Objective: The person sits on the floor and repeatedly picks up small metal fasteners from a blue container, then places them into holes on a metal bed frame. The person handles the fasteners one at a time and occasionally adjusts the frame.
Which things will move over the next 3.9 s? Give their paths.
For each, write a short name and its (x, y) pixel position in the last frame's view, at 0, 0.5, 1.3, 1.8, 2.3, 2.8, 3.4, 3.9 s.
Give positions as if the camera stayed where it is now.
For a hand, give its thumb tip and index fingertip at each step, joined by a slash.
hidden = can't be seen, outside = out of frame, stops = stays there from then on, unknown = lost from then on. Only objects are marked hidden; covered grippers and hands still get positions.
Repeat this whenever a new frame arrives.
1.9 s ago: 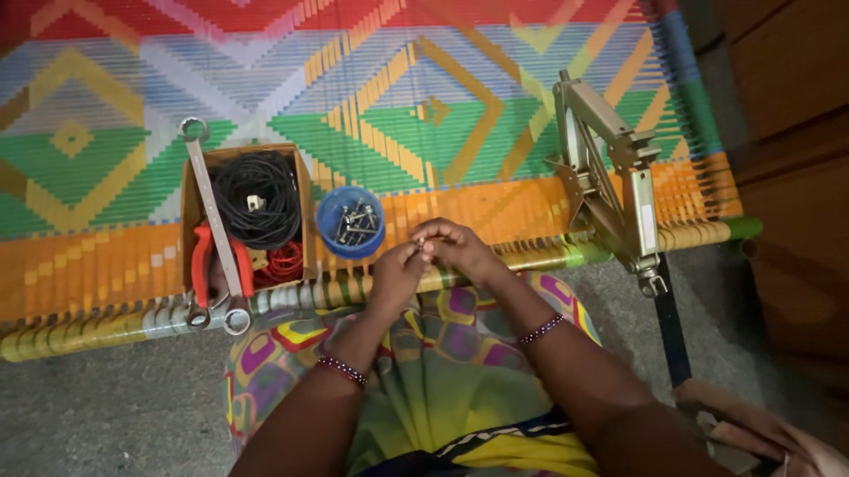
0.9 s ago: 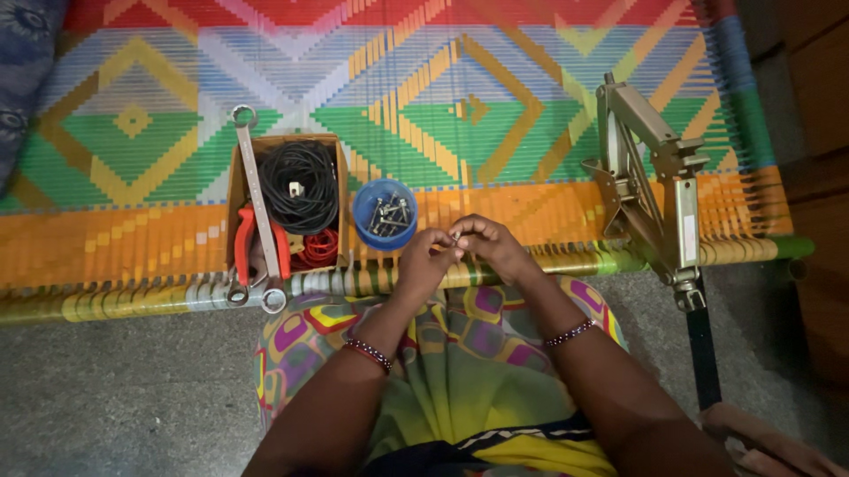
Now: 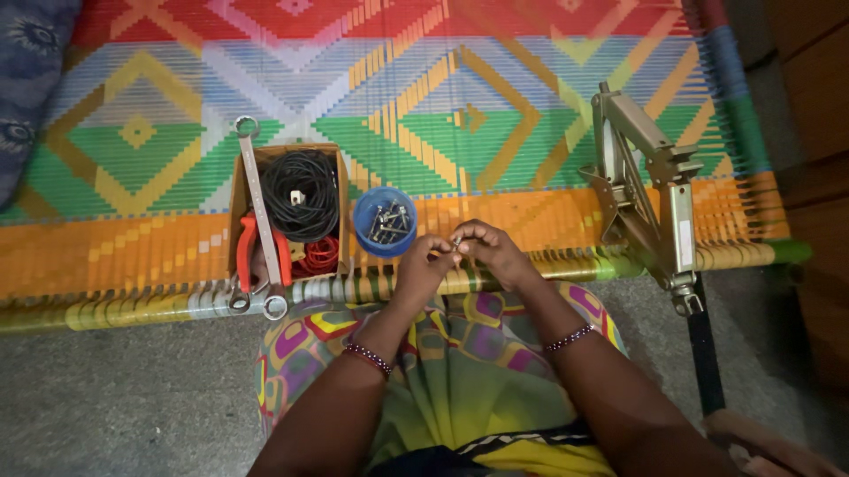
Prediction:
left hand: (455, 256)/(445, 250) (457, 257)/(447, 250) (452, 255)/(455, 254) (462, 261)/(459, 257) (459, 256)/(461, 258) (449, 249)/(451, 252) stops
right hand: (461, 246)/(454, 240) (462, 246)/(456, 241) (463, 246)/(455, 240) (462, 250)/(458, 242) (467, 249)/(450, 238) (473, 241)/(466, 240) (474, 234)/(458, 237) (466, 239)/(449, 239)

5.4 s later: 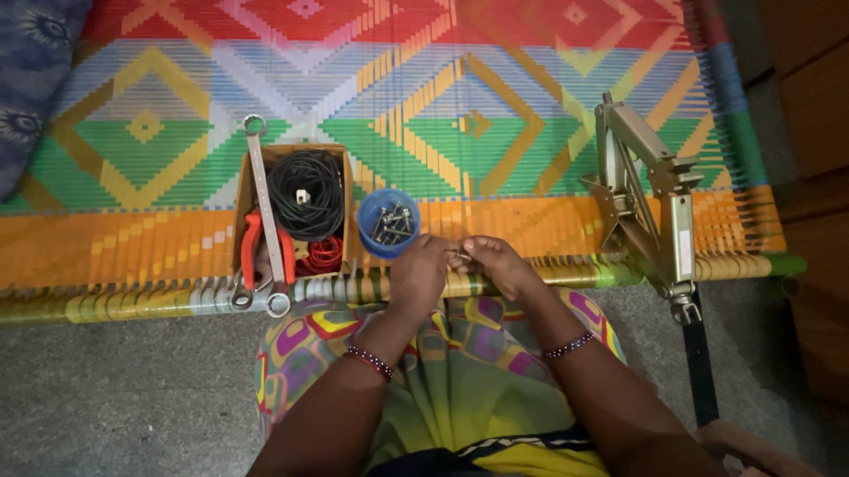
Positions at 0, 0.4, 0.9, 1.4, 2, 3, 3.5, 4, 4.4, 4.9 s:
right hand: (467, 243)/(454, 250) (486, 223)/(473, 237) (489, 221)/(473, 235) (485, 221)/(465, 226) (483, 223)/(466, 221) (490, 223)/(474, 233) (462, 248)/(455, 248) (459, 253)/(455, 247) stops

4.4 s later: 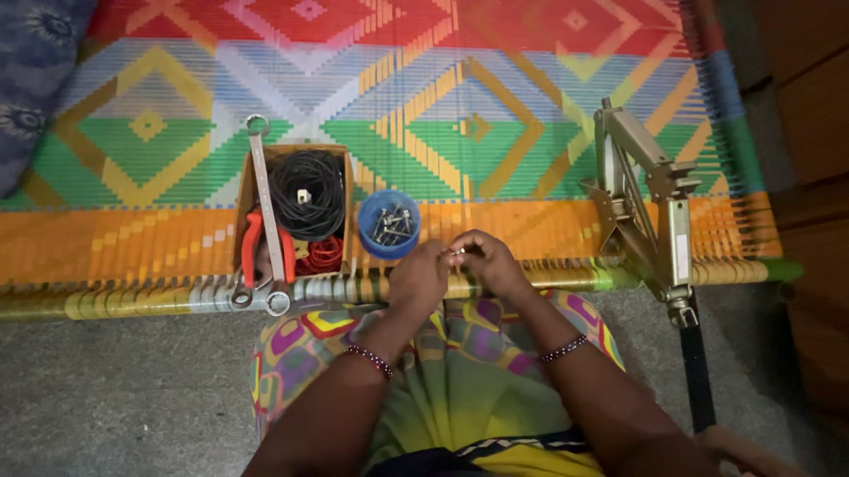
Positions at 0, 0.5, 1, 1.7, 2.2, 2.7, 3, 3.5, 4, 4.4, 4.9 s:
small metal bolt with nut: (456, 252) (456, 255) (453, 250) (456, 252) (470, 236) hidden hidden hidden hidden hidden hidden
metal scissor jack: (645, 200) (645, 200) (645, 200) (645, 200) (645, 200) (645, 200) (645, 200) (647, 199) (625, 200) (543, 207) (508, 212)
left hand: (448, 256)/(441, 253) (443, 258)/(443, 256) (442, 256)/(441, 256) (450, 255)/(445, 260) (441, 249)/(442, 227) (496, 293)/(506, 275) (499, 297)/(513, 273) (476, 278)/(491, 264) (458, 282)/(473, 267) (436, 263)/(438, 257) (440, 262)/(436, 252)
right hand: (458, 258)/(456, 249) (456, 259)/(455, 253) (466, 247)/(458, 242) (456, 254)/(460, 251) (480, 238)/(482, 236) (430, 232)/(434, 214) (533, 196)/(542, 182) (652, 216)/(719, 198) (628, 225)/(653, 231) (559, 228)/(578, 205) (541, 227)/(558, 206)

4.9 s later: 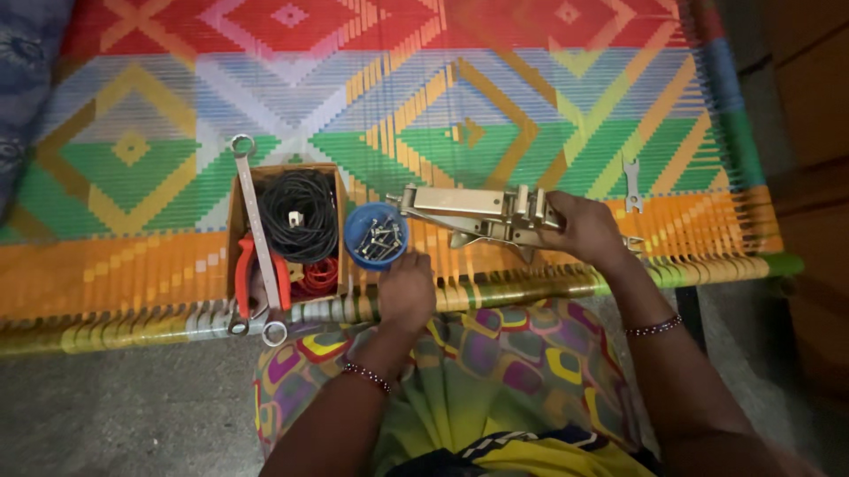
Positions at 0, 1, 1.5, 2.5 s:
small flat silver spanner: (631, 184) (634, 179) (629, 181) (624, 255)
left hand: (430, 273)/(425, 262) (448, 284)/(455, 271) (456, 283)/(462, 272) (448, 272)/(456, 251)
right hand: (532, 233)/(548, 209) (626, 195)/(642, 194) (624, 197)/(639, 202) (636, 216)/(620, 231)

